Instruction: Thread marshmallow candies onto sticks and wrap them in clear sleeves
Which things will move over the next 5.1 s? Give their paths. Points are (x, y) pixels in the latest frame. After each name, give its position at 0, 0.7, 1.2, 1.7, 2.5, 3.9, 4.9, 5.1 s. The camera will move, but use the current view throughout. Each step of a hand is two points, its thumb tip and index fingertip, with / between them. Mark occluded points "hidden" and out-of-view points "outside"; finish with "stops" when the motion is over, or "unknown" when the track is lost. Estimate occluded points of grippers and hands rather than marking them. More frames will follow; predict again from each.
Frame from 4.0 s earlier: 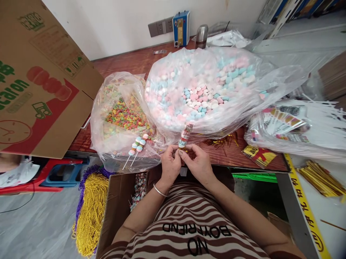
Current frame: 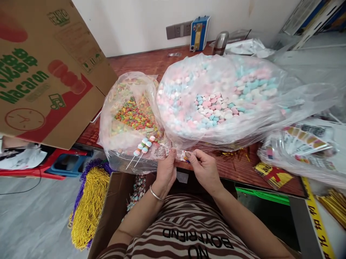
pastel marshmallow skewer: (138, 150) (138, 150) (138, 150) (138, 150) (138, 150) (149, 148) (177, 166) (180, 162)
clear printed sleeve: (170, 153) (167, 153) (168, 155) (170, 156) (163, 159) (121, 167) (143, 160) (147, 157)
left hand: (175, 147)/(173, 145) (165, 148)/(170, 155) (168, 151)/(170, 157) (174, 151)/(171, 153) (163, 155)/(162, 155) (117, 163)/(121, 170) (145, 157)/(144, 158) (150, 152)/(148, 156)
right hand: (187, 153)/(194, 166) (189, 162)/(183, 156) (186, 158)/(186, 153) (185, 157)/(184, 154) (173, 161)/(170, 160) (164, 155)/(161, 154) (199, 175)/(195, 177) (203, 173)/(200, 176)

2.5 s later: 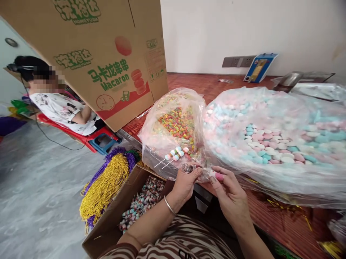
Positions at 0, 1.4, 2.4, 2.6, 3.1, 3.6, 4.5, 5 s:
pastel marshmallow skewer: (170, 155) (188, 157) (215, 186) (219, 184) (224, 184) (224, 183) (227, 184) (219, 180)
clear printed sleeve: (201, 173) (157, 163) (182, 165) (187, 164) (193, 163) (197, 163) (201, 163) (200, 159)
left hand: (204, 169)/(199, 169) (155, 158)/(155, 165) (188, 163)/(183, 163) (193, 161)/(187, 163) (201, 160)/(192, 160) (204, 159)/(196, 160) (209, 158)/(198, 156) (213, 156)/(208, 154)
right hand: (212, 179)/(209, 177) (203, 169)/(198, 167) (245, 209)/(239, 207) (249, 208)/(244, 210) (252, 208)/(249, 209) (250, 206)/(242, 216) (251, 209)/(249, 217) (242, 203)/(238, 208)

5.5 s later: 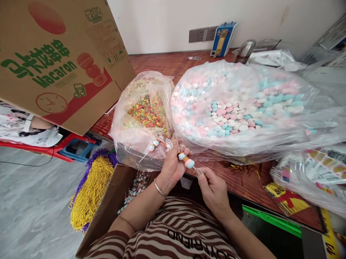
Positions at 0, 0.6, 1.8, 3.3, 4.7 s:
clear printed sleeve: (173, 147) (167, 150) (177, 155) (178, 152) (177, 152)
left hand: (177, 139)/(181, 141) (164, 139)/(175, 147) (182, 146)/(187, 149) (182, 143)/(185, 146) (176, 142)/(183, 146)
right hand: (198, 172)/(194, 176) (192, 180)/(187, 178) (189, 174)/(190, 171) (194, 173)/(190, 174) (194, 174)/(190, 177)

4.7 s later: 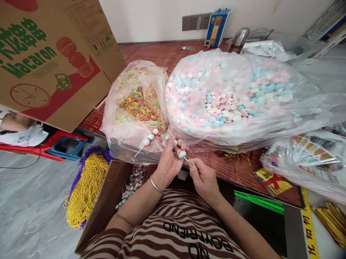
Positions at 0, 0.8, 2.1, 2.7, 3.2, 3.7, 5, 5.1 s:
pastel marshmallow skewer: (177, 149) (181, 148) (180, 150) (182, 151) (185, 148) (185, 147) (193, 145) (193, 145)
clear printed sleeve: (173, 143) (176, 142) (176, 146) (177, 145) (180, 143) (181, 143) (192, 138) (193, 138)
left hand: (172, 134)/(178, 137) (184, 144)/(182, 140) (175, 134)/(175, 139) (180, 137)/(179, 135) (202, 159)/(194, 144) (197, 154)/(187, 136) (199, 157)/(200, 142) (199, 158)/(201, 143)
right hand: (190, 164)/(186, 167) (197, 163)/(193, 172) (196, 161)/(192, 169) (194, 164)/(192, 171) (196, 161)/(194, 167) (196, 165)/(192, 164) (198, 159)/(197, 155) (199, 158)/(198, 156)

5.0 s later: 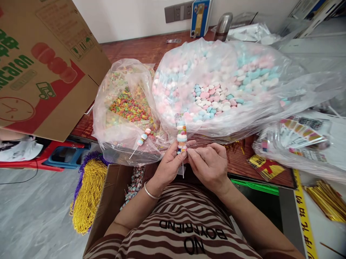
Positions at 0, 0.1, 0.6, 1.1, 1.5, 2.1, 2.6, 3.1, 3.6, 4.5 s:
pastel marshmallow skewer: (182, 141) (183, 141) (176, 141) (167, 148) (168, 148) (169, 146) (174, 140) (174, 146) (180, 145) (188, 137)
clear printed sleeve: (181, 134) (182, 134) (173, 132) (162, 146) (165, 144) (164, 141) (169, 135) (171, 139) (178, 138) (190, 131)
left hand: (189, 152)/(190, 137) (189, 153)/(191, 138) (184, 147)/(179, 135) (157, 128)/(160, 126) (158, 128)/(169, 129) (161, 128)/(165, 131) (172, 136)/(176, 132) (179, 142)/(177, 137) (190, 156)/(185, 138) (187, 149)/(186, 137)
right hand: (189, 154)/(187, 151) (190, 153)/(188, 152) (187, 156)/(188, 155) (187, 163)/(184, 158) (182, 159)/(182, 169) (182, 162)/(180, 164) (188, 160)/(185, 161) (186, 154)/(182, 152) (190, 150)/(190, 156) (190, 150)/(189, 154)

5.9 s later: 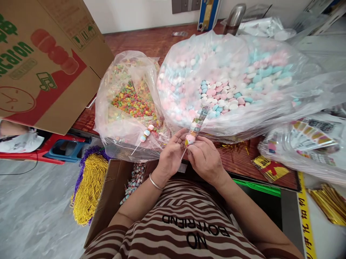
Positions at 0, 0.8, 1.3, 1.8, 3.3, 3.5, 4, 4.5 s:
pastel marshmallow skewer: (193, 134) (188, 130) (189, 136) (186, 135) (181, 139) (183, 139) (190, 140) (207, 164)
clear printed sleeve: (196, 126) (187, 126) (188, 131) (184, 130) (178, 135) (181, 135) (192, 138) (211, 166)
gold twist tie: hidden hidden hidden hidden hidden hidden (239, 147) (231, 146)
left hand: (184, 141)/(187, 132) (189, 137)/(181, 133) (192, 143)/(189, 146) (190, 143)/(191, 142) (193, 152)/(189, 154) (192, 148)/(188, 149) (187, 147)/(187, 147) (191, 157)/(197, 162)
right hand: (189, 151)/(182, 151) (185, 150)/(184, 160) (189, 152)/(187, 158) (190, 152)/(188, 159) (207, 157)/(205, 162) (236, 147)/(237, 143) (244, 149)/(239, 148) (237, 149)/(231, 145)

